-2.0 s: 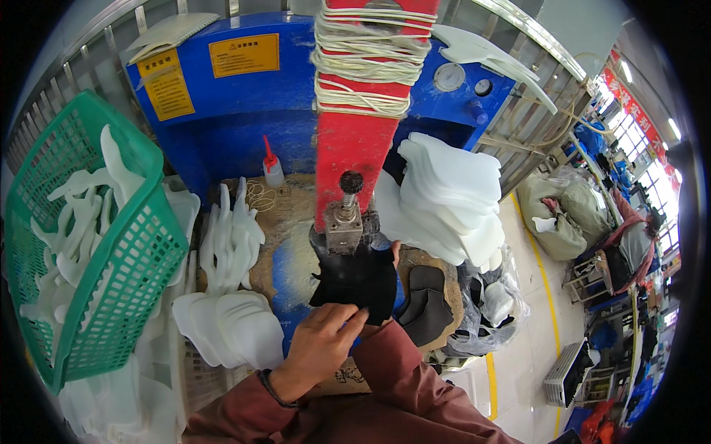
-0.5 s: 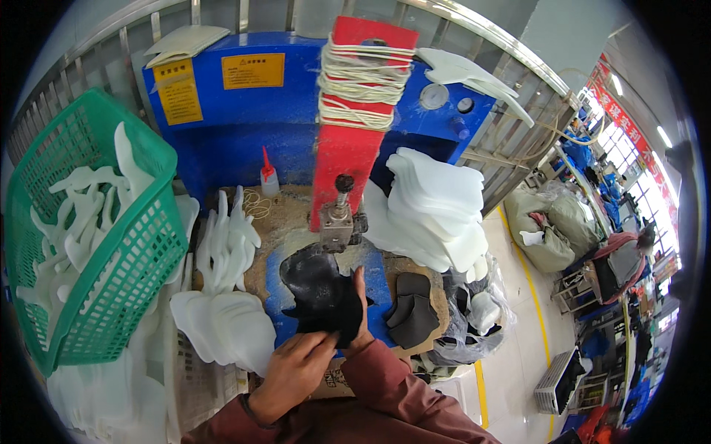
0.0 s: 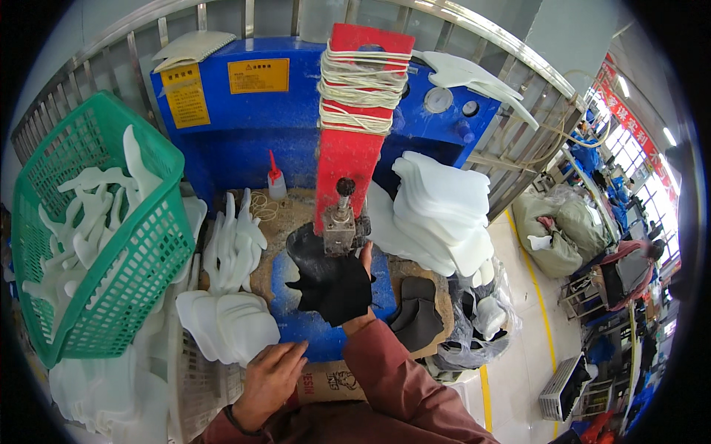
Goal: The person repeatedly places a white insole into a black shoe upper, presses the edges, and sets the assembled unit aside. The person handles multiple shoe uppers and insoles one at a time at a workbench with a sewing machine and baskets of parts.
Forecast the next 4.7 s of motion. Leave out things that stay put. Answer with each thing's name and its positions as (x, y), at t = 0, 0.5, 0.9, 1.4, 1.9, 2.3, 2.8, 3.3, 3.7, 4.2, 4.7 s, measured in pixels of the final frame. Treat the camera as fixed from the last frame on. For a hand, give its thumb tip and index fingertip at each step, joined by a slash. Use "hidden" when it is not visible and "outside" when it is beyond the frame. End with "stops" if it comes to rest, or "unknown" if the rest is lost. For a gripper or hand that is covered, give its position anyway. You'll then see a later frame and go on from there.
black fabric shoe upper: (331, 277) (333, 292) (336, 283) (376, 314) (363, 346) (362, 350) (370, 365) (366, 363) (363, 361) stops
white foam insole pad: (249, 326) (249, 326) (249, 326) (249, 326) (253, 331) (286, 370) (359, 358) (351, 356) (346, 354) (351, 338) (350, 340)
left hand: (303, 361)/(305, 345) (297, 364)/(298, 351) (296, 364)/(298, 351) (236, 338)/(234, 321) (249, 324)/(250, 314) (256, 366)/(257, 358) (340, 336)/(341, 325) (334, 331)/(332, 319) (332, 328)/(328, 320) (361, 367)/(379, 357) (355, 353)/(347, 338)
right hand: (369, 242)/(318, 238) (371, 258)/(315, 255) (375, 247)/(321, 247) (417, 286)/(363, 278) (400, 327)/(359, 317) (399, 330)/(360, 324) (386, 338)/(339, 334) (381, 340)/(338, 336) (379, 337)/(335, 332) (375, 332)/(339, 325) (377, 340)/(339, 333)

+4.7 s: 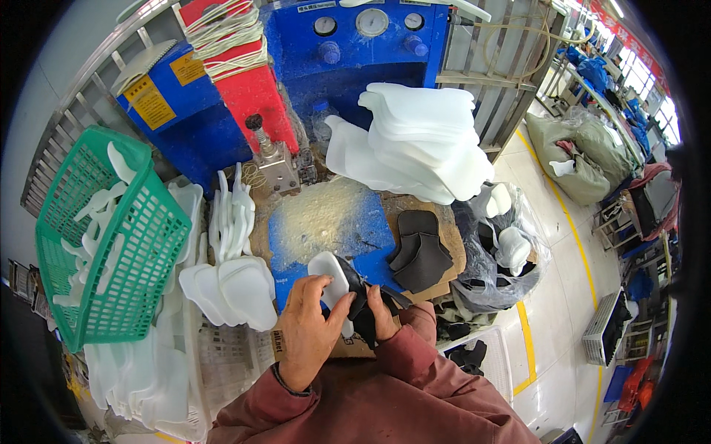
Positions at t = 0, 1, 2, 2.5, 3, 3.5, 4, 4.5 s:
black fabric shoe upper: (360, 302) (356, 311) (382, 302) (389, 306) (369, 313) (361, 302) (333, 303) (389, 310)
white foam insole pad: (331, 282) (327, 277) (358, 268) (361, 282) (344, 282) (335, 277) (328, 259) (381, 269)
left hand: (342, 297)/(328, 281) (340, 292)/(336, 285) (346, 290)/(349, 270) (331, 289)/(329, 293) (317, 285)/(314, 281) (302, 279)/(306, 278) (338, 265)/(318, 224) (408, 338)/(374, 301)
right hand: (372, 282)/(336, 280) (360, 289)/(335, 279) (400, 268)/(356, 259) (416, 269)/(362, 260) (389, 272)/(344, 275) (375, 267)/(341, 269) (321, 284)/(314, 259) (375, 333)/(397, 290)

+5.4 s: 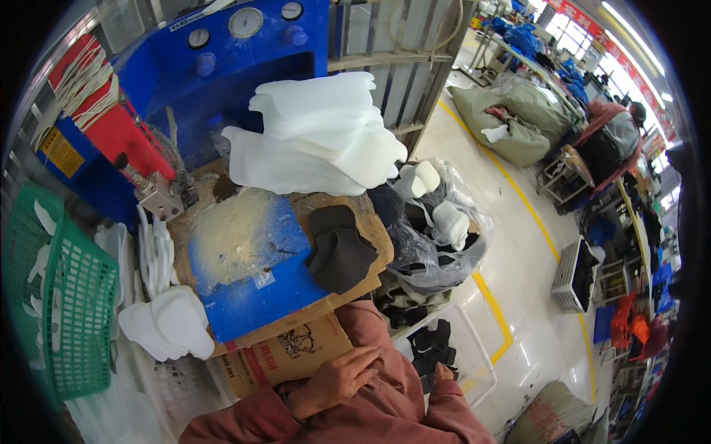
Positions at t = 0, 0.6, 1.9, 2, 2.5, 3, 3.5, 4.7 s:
black fabric shoe upper: (339, 249) (339, 249) (289, 303) (290, 305) (263, 303) (260, 300) (250, 260) (237, 243)
left hand: (375, 374)/(379, 351) (360, 365)/(362, 346) (214, 308)/(219, 297) (229, 312)/(229, 297) (251, 327)/(252, 312) (276, 342)/(281, 331) (275, 332)/(277, 314) (247, 293)/(246, 271)
right hand: (437, 357)/(433, 363) (349, 287)/(340, 265) (345, 285)/(335, 276) (346, 285)/(337, 275) (286, 302)/(258, 304) (278, 293)/(248, 307) (283, 227)/(229, 235) (266, 195)/(212, 201)

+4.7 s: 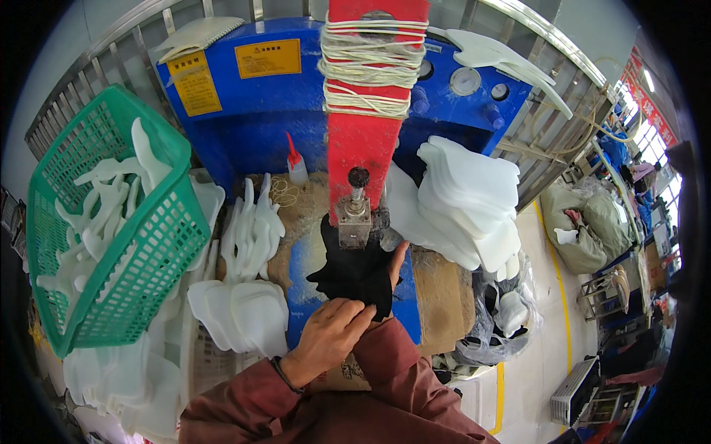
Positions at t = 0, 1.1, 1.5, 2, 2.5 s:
black fabric shoe upper: (355, 270) (340, 276) (343, 293) (367, 294) (382, 290)
left hand: (362, 326)/(372, 307) (347, 327)/(360, 315) (352, 356)/(365, 339) (368, 359)/(378, 342) (374, 356)/(386, 340)
right hand: (409, 243)/(357, 225) (380, 242)/(329, 237) (379, 263)/(327, 263) (407, 267)/(353, 262) (428, 269)/(373, 254)

